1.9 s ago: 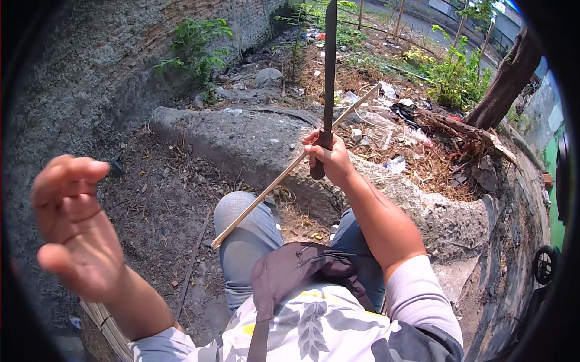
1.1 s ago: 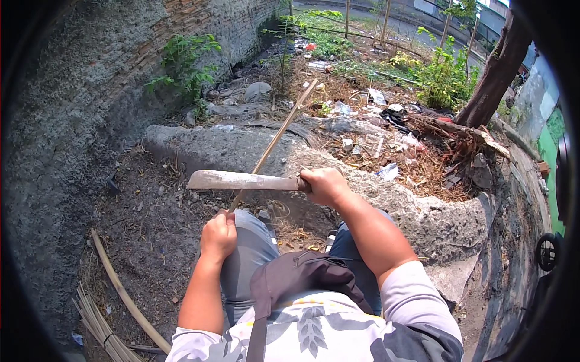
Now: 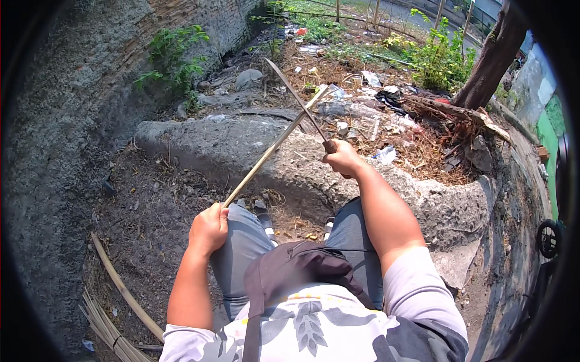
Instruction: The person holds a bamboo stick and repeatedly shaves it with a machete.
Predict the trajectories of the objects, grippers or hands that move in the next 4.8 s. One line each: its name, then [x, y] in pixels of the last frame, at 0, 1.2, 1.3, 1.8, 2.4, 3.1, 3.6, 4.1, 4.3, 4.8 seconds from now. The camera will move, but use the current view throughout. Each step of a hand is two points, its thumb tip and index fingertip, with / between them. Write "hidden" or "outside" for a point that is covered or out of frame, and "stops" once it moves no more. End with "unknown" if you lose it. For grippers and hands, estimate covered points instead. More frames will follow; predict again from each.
machete with brown handle: [308, 114] [267, 160] [303, 107] [272, 136] [298, 108] [264, 154] [307, 116] [323, 100] [325, 109] [295, 110]
thin bamboo stick: [271, 150] [267, 150] [266, 144] [265, 147] [253, 138] [263, 143] [269, 146] [275, 150] [274, 154] [243, 161]
left hand: [225, 209]/[221, 213] [223, 209]/[219, 213] [224, 209]/[220, 213] [223, 207]/[220, 212] [218, 206]/[217, 210] [220, 207]/[217, 213] [223, 207]/[220, 211] [227, 209]/[221, 212] [225, 208]/[220, 213] [196, 230]/[194, 236]
right hand: [324, 158]/[326, 154] [318, 156]/[315, 153] [332, 145]/[332, 142] [318, 159]/[318, 154] [323, 154]/[322, 147] [318, 157]/[316, 152] [314, 162]/[319, 158] [334, 146]/[336, 142] [330, 149]/[330, 146] [331, 146]/[329, 140]

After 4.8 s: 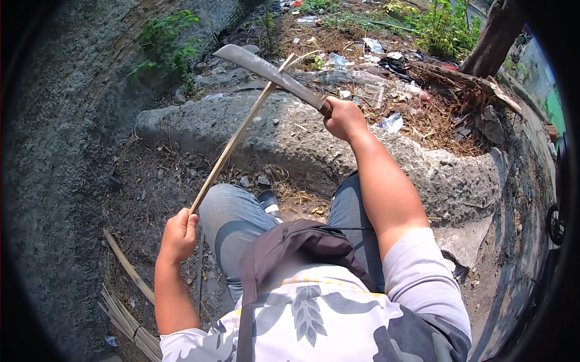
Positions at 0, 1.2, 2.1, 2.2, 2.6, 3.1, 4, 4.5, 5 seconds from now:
machete with brown handle: [285, 81] [239, 129] [273, 93] [250, 124] [257, 111] [274, 96] [245, 141] [271, 96] [318, 72]
thin bamboo stick: [235, 140] [255, 108] [260, 124] [260, 120] [250, 125] [247, 126] [260, 134] [249, 140] [244, 136]
left hand: [193, 217]/[192, 223] [227, 178]/[225, 186] [226, 194]/[222, 204] [227, 192]/[223, 201] [224, 198]/[224, 207] [219, 197]/[218, 199] [221, 204]/[220, 210] [212, 213]/[210, 221] [212, 212]/[212, 222]
right hand: [328, 116]/[326, 110] [301, 139]/[295, 132] [319, 124]/[315, 118] [309, 136]/[303, 130] [311, 132]/[307, 126] [321, 125]/[316, 118] [307, 140]/[302, 134] [318, 125]/[313, 118] [333, 115]/[333, 112]

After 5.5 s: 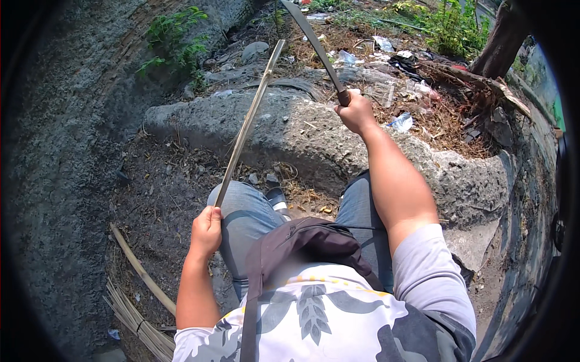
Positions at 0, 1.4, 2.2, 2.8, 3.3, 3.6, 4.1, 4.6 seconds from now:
machete with brown handle: [324, 57] [262, 107] [280, 85] [284, 81] [272, 99] [339, 55] [243, 136] [305, 68]
thin bamboo stick: [246, 128] [252, 136] [267, 134] [261, 143] [254, 152] [236, 145] [266, 95] [270, 110]
left hand: [217, 207]/[218, 218] [231, 195]/[239, 211] [245, 185]/[250, 201] [234, 198]/[239, 216] [217, 216]/[221, 233] [204, 227]/[211, 242] [235, 172]/[238, 177] [234, 181]/[232, 183]
right hand: [337, 107]/[342, 102] [319, 132]/[316, 124] [326, 124]/[322, 116] [326, 120]/[327, 114] [326, 120]/[328, 114] [343, 108]/[347, 105] [307, 141]/[303, 131] [334, 111]/[334, 105]

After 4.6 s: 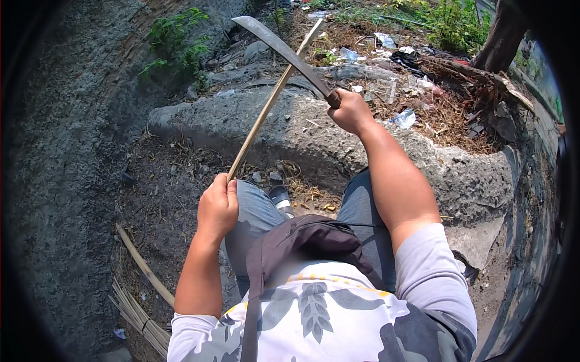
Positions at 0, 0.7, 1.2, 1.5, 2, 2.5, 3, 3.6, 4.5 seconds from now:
machete with brown handle: [300, 65] [276, 87] [333, 62] [314, 48] [262, 105] [249, 127] [345, 48] [262, 96] [252, 128]
thin bamboo stick: [266, 109] [256, 110] [212, 124] [228, 122] [266, 107] [262, 115] [241, 119] [258, 108] [266, 111]
left hand: [232, 180]/[231, 182] [229, 177]/[222, 179] [199, 211]/[197, 216] [200, 201]/[199, 206] [228, 173]/[224, 177] [224, 192]/[223, 197] [206, 207]/[206, 212] [224, 191]/[224, 197] [232, 179]/[232, 184]
right hand: [331, 107]/[331, 101] [325, 119]/[319, 112] [349, 104]/[351, 99] [333, 101]/[340, 97] [323, 120]/[320, 114] [308, 124]/[311, 119] [347, 98]/[351, 95] [317, 118]/[318, 112] [314, 129]/[313, 123]

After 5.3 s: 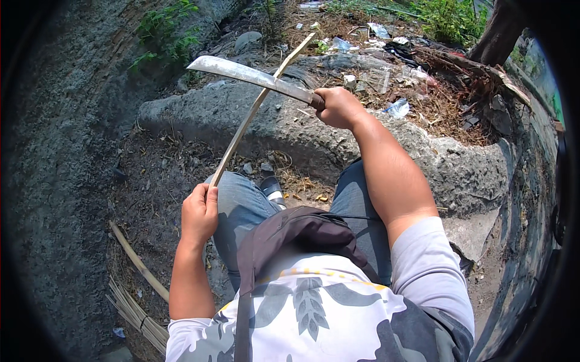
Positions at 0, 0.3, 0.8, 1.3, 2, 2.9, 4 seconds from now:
machete with brown handle: [269, 81] [236, 131] [241, 111] [327, 50] [231, 130] [245, 118] [282, 67]
thin bamboo stick: [252, 112] [255, 115] [253, 117] [219, 125] [239, 121] [251, 105] [248, 116]
left hand: [214, 187]/[213, 192] [217, 188]/[216, 193] [214, 194]/[215, 200] [187, 211]/[189, 220] [207, 193]/[205, 195] [220, 178]/[220, 179] [214, 190]/[213, 191]
right hand: [319, 108]/[316, 102] [305, 128]/[299, 122] [306, 123]/[300, 116] [336, 96]/[339, 93] [296, 132]/[290, 124] [304, 120]/[305, 116] [320, 106]/[320, 100]

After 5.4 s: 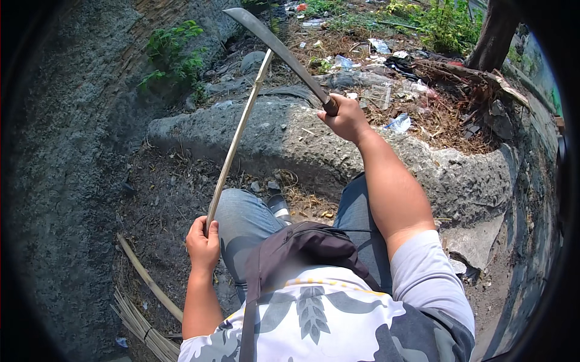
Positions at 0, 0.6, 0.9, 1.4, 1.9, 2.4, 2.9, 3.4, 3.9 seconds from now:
machete with brown handle: [296, 66] [250, 143] [242, 148] [294, 75] [243, 155] [255, 127] [331, 59] [236, 172] [245, 158]
thin bamboo stick: [236, 141] [247, 135] [261, 126] [250, 134] [262, 131] [257, 136] [220, 143] [255, 135] [247, 132]
left hand: [214, 221]/[211, 222] [222, 208]/[216, 206] [230, 188]/[224, 186] [224, 202]/[218, 202] [230, 199]/[223, 198] [222, 206]/[217, 209] [201, 223]/[200, 229] [227, 204]/[225, 208] [237, 203]/[238, 207]
right hand: [318, 115]/[326, 110] [306, 146]/[305, 141] [304, 143]/[299, 136] [322, 119]/[327, 112] [301, 151]/[297, 143] [315, 141]/[307, 135] [338, 113]/[341, 110] [298, 160]/[294, 153] [307, 152]/[301, 146]

